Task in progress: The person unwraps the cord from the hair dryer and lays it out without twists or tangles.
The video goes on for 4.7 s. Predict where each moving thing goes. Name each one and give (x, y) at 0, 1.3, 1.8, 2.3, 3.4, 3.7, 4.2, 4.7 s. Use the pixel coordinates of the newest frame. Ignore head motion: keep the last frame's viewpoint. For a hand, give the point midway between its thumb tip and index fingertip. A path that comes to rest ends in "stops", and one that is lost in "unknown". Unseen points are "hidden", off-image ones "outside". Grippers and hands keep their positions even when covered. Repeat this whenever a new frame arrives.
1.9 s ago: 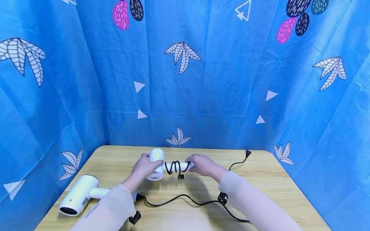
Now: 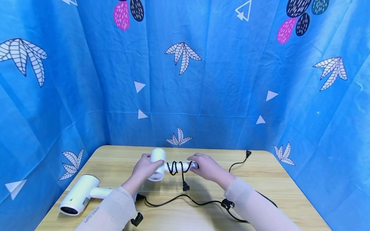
right hand: (186, 165) (180, 176) (180, 175) (181, 174) (186, 161) (187, 158) (187, 157) (191, 158)

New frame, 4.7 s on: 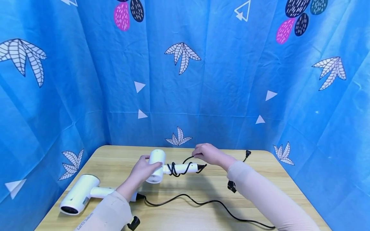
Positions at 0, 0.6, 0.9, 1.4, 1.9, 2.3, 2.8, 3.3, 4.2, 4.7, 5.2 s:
right hand: (191, 158) (193, 164) (195, 166) (197, 172) (199, 175) (200, 176) (200, 177) (199, 175) (194, 155) (190, 147) (189, 143)

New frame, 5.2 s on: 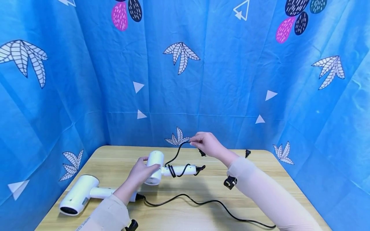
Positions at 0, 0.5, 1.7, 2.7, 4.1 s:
black power cord with plug: (174, 163) (174, 163) (175, 169) (175, 170) (174, 174)
right hand: (187, 143) (188, 145) (191, 159) (197, 171) (201, 182)

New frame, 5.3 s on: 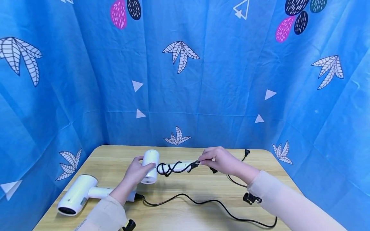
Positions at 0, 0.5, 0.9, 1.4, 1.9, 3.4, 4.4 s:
black power cord with plug: (174, 169) (172, 165) (170, 163) (170, 161) (172, 161) (174, 168) (175, 174)
right hand: (197, 164) (193, 156) (191, 150) (190, 147) (190, 149) (196, 165) (198, 170)

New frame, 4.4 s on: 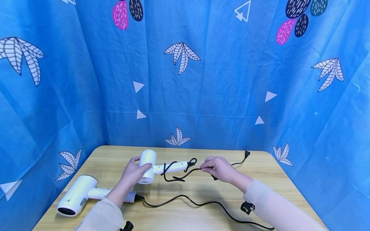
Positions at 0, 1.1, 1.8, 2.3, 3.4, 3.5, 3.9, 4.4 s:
black power cord with plug: (175, 175) (178, 174) (182, 168) (184, 164) (185, 165) (186, 165) (186, 167) (186, 168)
right hand: (199, 171) (197, 166) (198, 156) (200, 146) (203, 144) (203, 145) (205, 150) (208, 157)

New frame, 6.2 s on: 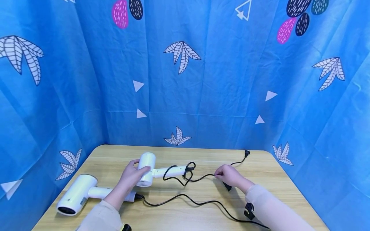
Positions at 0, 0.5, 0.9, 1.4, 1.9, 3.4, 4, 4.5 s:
right hand: (213, 177) (214, 178) (214, 178) (214, 177) (210, 175) (185, 181) (179, 182) (178, 185)

